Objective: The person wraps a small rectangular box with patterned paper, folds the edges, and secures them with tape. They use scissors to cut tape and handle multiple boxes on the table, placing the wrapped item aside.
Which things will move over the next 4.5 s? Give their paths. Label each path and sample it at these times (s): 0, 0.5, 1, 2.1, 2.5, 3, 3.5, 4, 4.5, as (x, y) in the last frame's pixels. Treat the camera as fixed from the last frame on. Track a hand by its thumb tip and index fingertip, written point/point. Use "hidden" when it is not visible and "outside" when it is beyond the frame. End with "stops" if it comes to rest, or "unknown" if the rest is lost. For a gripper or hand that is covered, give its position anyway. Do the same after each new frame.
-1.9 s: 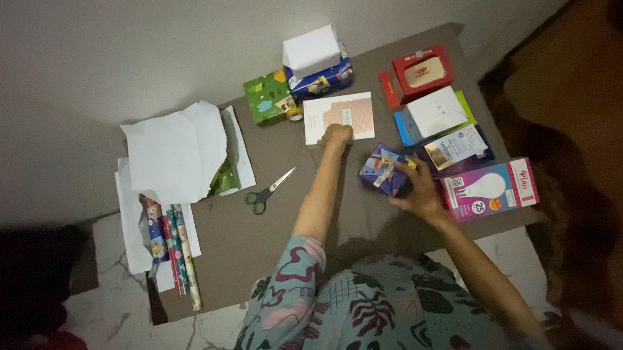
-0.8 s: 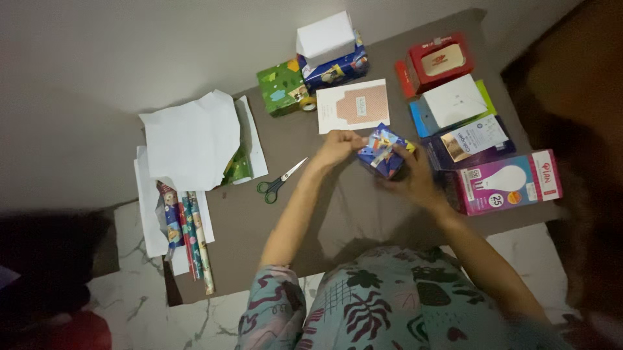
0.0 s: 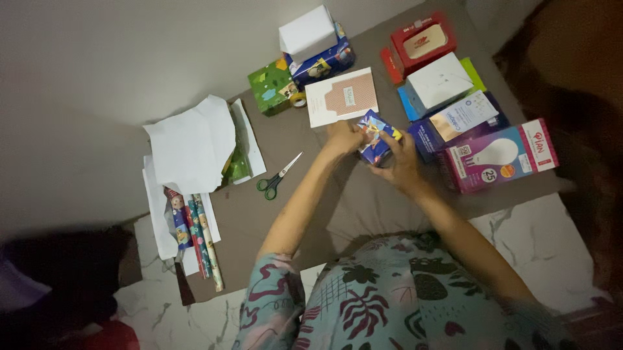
small box wrapped in blue patterned paper: (378, 138) (377, 138) (378, 139) (379, 139) (379, 140) (378, 139) (379, 140) (378, 139) (359, 145)
left hand: (368, 138)/(362, 139) (369, 134)/(354, 121) (369, 136)/(350, 120) (372, 141)/(356, 132) (370, 141)/(358, 129) (371, 141)/(351, 119) (371, 146)/(352, 141) (369, 145)/(351, 143) (341, 182)/(324, 129)
right hand: (372, 170)/(382, 134) (372, 172)/(381, 134) (370, 172)/(381, 134) (371, 172)/(380, 135) (370, 173)/(381, 136) (370, 172)/(383, 136) (372, 169)/(385, 135) (373, 169)/(385, 134) (357, 177)/(374, 128)

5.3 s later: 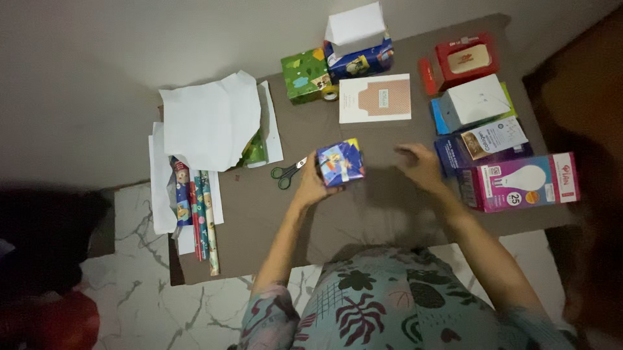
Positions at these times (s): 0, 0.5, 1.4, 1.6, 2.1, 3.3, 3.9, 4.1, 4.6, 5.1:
small box wrapped in blue patterned paper: (340, 164) (358, 150) (412, 158) stops
left hand: (342, 191)/(320, 151) (356, 175)/(339, 135) (381, 133)/(375, 142) (389, 128)/(384, 139) (391, 124)/(384, 121) (388, 127)/(384, 131) (386, 121)/(385, 125) (385, 122)/(383, 125) (393, 98)/(388, 107) (388, 144)/(387, 147)
right hand: (395, 165)/(398, 146) (396, 152)/(397, 138) (425, 183)/(432, 137) (423, 178)/(432, 137) (428, 185)/(439, 132) (416, 135)/(401, 121) (415, 127)/(399, 121) (412, 129)/(399, 123) (413, 134)/(405, 121) (440, 180)/(442, 123)

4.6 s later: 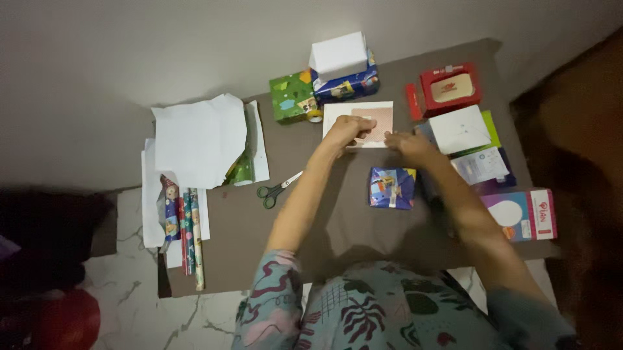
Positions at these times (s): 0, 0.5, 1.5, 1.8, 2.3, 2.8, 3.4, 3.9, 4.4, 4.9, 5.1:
small box wrapped in blue patterned paper: (392, 188) (392, 188) (350, 172) (350, 171) (349, 172) (350, 171) (353, 172) (353, 172) (348, 172) stops
left hand: (371, 124)/(367, 132) (362, 173)/(361, 176) (339, 172)/(336, 174) (341, 169)/(338, 168) (340, 168)/(339, 166) (350, 172)/(340, 164) (346, 169)/(336, 157) (343, 165)/(335, 156) (342, 174)/(326, 162) (352, 176)/(328, 165) (341, 180)/(321, 179)
right hand: (396, 156)/(388, 143) (411, 213)/(414, 156) (360, 200)/(359, 155) stops

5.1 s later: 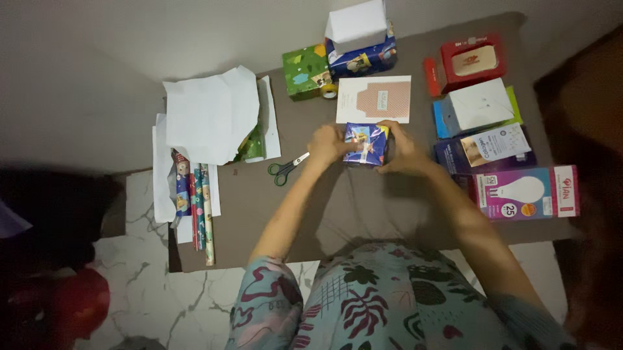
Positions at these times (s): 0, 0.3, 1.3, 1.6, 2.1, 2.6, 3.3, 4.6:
small box wrapped in blue patterned paper: (366, 145) (370, 143) (342, 157) (358, 155) (345, 152) stops
small yellow tape roll: (330, 91) (330, 91) (330, 91) (330, 91) (330, 91) (331, 98) (326, 99) (323, 114)
left hand: (358, 151)/(338, 152) (339, 166)/(327, 133) (335, 182)/(329, 132) (350, 176)/(357, 124) (317, 106)/(318, 92) (335, 101)/(327, 98) (331, 103)/(330, 98) (326, 121)/(325, 111)
right hand: (378, 172)/(381, 126) (384, 154)/(393, 121) (380, 161)/(394, 136) (368, 181)/(374, 125) (388, 114)/(381, 106) (386, 114)/(368, 106) (357, 116)/(353, 99) (355, 114)/(341, 97)

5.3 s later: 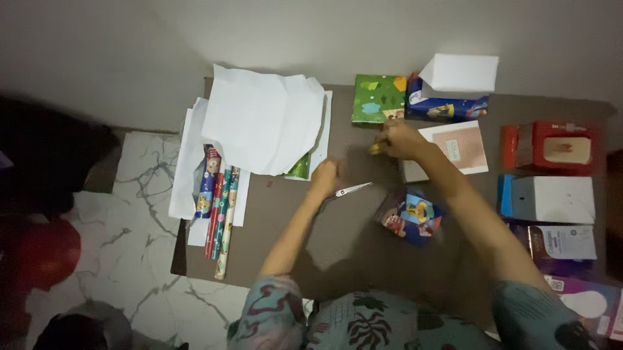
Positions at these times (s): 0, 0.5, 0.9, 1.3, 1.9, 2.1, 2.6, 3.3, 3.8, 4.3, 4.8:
small box wrapped in blue patterned paper: (411, 216) (411, 216) (411, 216) (411, 216) (416, 217) (429, 217) (497, 202) stops
white and pink perfume box: (446, 151) (446, 151) (438, 149) (439, 147) (436, 148) (436, 148) (422, 152) (414, 153) stops
small yellow tape roll: (377, 148) (381, 153) (381, 158) (380, 163) (379, 167) (378, 165) (375, 184) (380, 198) (373, 199) stops
left hand: (337, 179)/(336, 172) (373, 166)/(368, 151) (380, 169)/(374, 161) (378, 175)/(374, 166) (377, 180)/(375, 173) (378, 179)/(374, 172) (378, 197)/(372, 189) (383, 213)/(381, 203) (371, 215)/(373, 205) (319, 199)/(324, 189) (322, 195)/(321, 187)
right hand: (385, 147)/(380, 145) (386, 153)/(379, 148) (430, 170)/(463, 154) (438, 174)/(461, 153) (413, 247)/(444, 208) (419, 242)/(449, 211) (479, 227)/(523, 221) (397, 195)/(393, 196) (375, 200)/(380, 193) (374, 205)/(389, 189) (372, 204)/(387, 187)

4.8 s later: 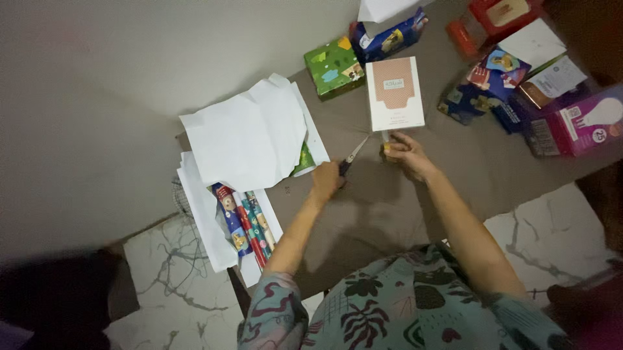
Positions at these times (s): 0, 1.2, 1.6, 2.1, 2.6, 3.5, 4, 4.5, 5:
green-handled scissors: (348, 161) (377, 155) (382, 156) (381, 156) (380, 157) (382, 159) (383, 157) (384, 158) (373, 170)
small yellow tape roll: (386, 150) (407, 149) (408, 150) (411, 151) (410, 152) (411, 152) (410, 151) (412, 153) (424, 145)
left hand: (338, 176)/(333, 169) (362, 171)/(359, 165) (366, 173)/(363, 166) (360, 173)/(363, 161) (362, 174)/(361, 167) (367, 177)/(365, 163) (365, 175)/(363, 166) (365, 176)/(365, 164) (353, 180)/(353, 172)
right hand: (387, 152)/(391, 133) (409, 155)/(409, 134) (411, 155)/(407, 137) (415, 156)/(407, 137) (416, 156)/(407, 147) (411, 159)/(403, 151) (414, 152)/(404, 145) (414, 159)/(405, 149) (431, 153)/(427, 141)

